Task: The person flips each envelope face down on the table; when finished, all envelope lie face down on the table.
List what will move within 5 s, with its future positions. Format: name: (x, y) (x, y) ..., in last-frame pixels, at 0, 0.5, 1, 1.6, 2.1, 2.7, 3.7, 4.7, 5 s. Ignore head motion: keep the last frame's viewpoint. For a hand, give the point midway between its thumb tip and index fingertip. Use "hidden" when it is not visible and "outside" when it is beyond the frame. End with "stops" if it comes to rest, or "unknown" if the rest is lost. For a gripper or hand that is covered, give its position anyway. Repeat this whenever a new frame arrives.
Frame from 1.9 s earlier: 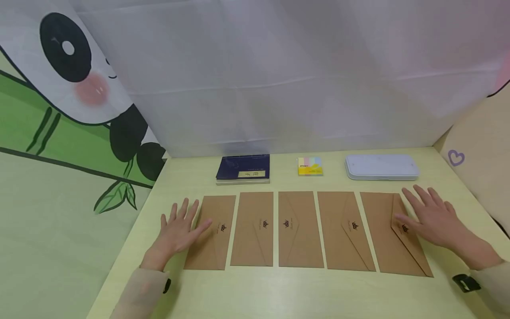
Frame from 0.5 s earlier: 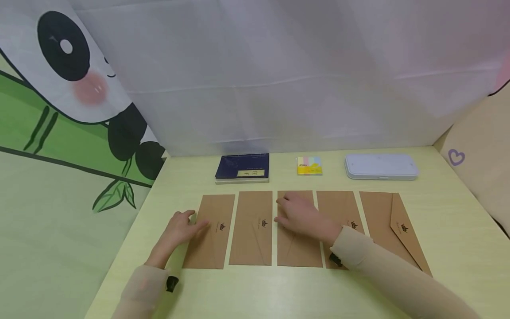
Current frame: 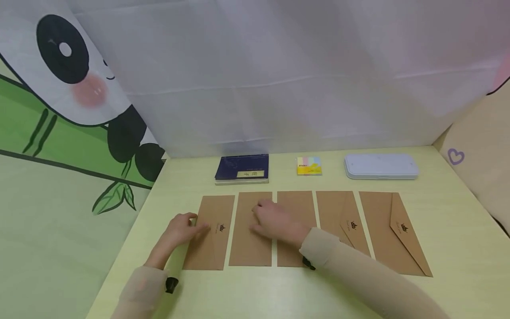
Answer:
left hand: (195, 221) (195, 224) (189, 226) stops
right hand: (247, 222) (235, 223) (224, 231) (223, 235) stops

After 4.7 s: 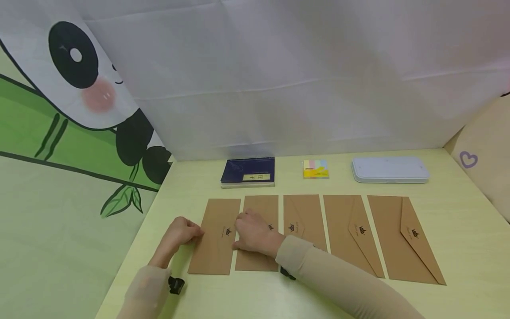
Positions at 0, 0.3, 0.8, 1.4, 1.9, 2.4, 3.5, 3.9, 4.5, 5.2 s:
brown paper envelope: (217, 235) (216, 235) (215, 233) (215, 231) (216, 228) (220, 227) (221, 225) (218, 227) (215, 228) (214, 230)
left hand: (194, 233) (193, 231) (190, 225) (194, 218) (204, 217) (212, 221) (213, 224) (211, 222) (205, 223) (199, 227)
right hand: (230, 240) (229, 239) (225, 236) (219, 233) (210, 226) (211, 218) (213, 212) (215, 214) (220, 221) (224, 232)

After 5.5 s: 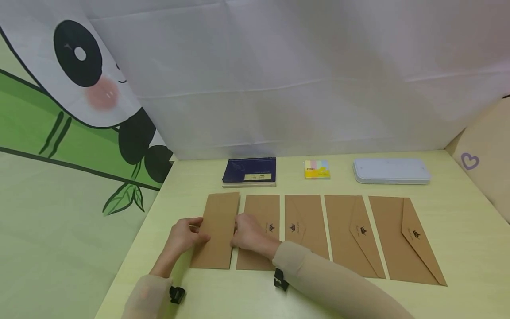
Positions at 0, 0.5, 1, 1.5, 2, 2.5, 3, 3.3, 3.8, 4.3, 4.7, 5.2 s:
left hand: (200, 227) (200, 228) (200, 228) (206, 222) (218, 225) (232, 230) (236, 233) (237, 233) (240, 230) (242, 230) (238, 229) (238, 229)
right hand: (228, 238) (229, 238) (231, 238) (232, 230) (251, 223) (267, 224) (272, 234) stops

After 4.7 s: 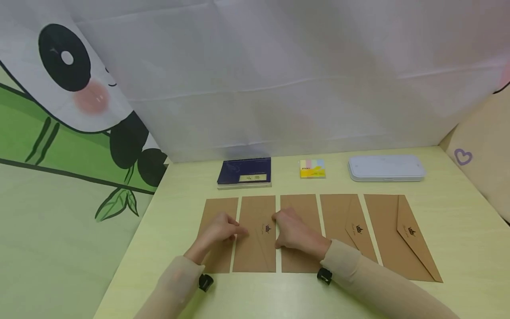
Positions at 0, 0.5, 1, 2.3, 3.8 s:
left hand: (233, 232) (233, 231) (233, 227) (234, 216) (255, 220)
right hand: (268, 235) (269, 236) (268, 234) (257, 231) (252, 211)

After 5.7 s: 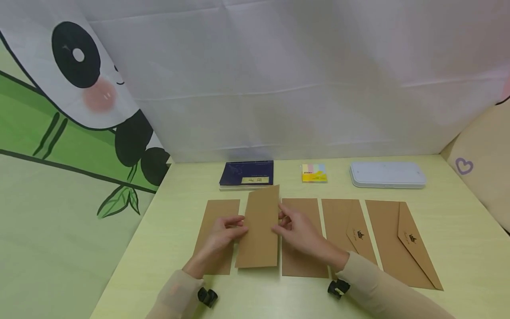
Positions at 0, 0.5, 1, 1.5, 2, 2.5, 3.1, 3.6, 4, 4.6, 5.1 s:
left hand: (240, 223) (234, 227) (237, 232) (239, 237) (238, 240) (248, 229) (270, 231) (274, 234) (278, 237) (281, 240) (283, 241)
right hand: (268, 214) (269, 226) (266, 236) (265, 239) (267, 239) (270, 233) (291, 225) (304, 225) (306, 222) stops

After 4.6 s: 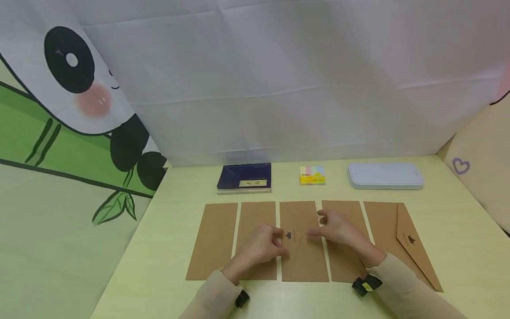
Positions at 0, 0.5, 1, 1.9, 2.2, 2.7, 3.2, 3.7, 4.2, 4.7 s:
brown paper envelope: (302, 240) (302, 240) (303, 239) (302, 237) (301, 236) (299, 233) (298, 230) (297, 228) stops
left hand: (280, 243) (282, 245) (282, 245) (289, 237) (289, 236) (292, 230) (292, 223) (291, 217) (288, 215) (278, 213)
right hand: (305, 222) (304, 223) (305, 221) (309, 220) (305, 223) (296, 236) (294, 232) stops

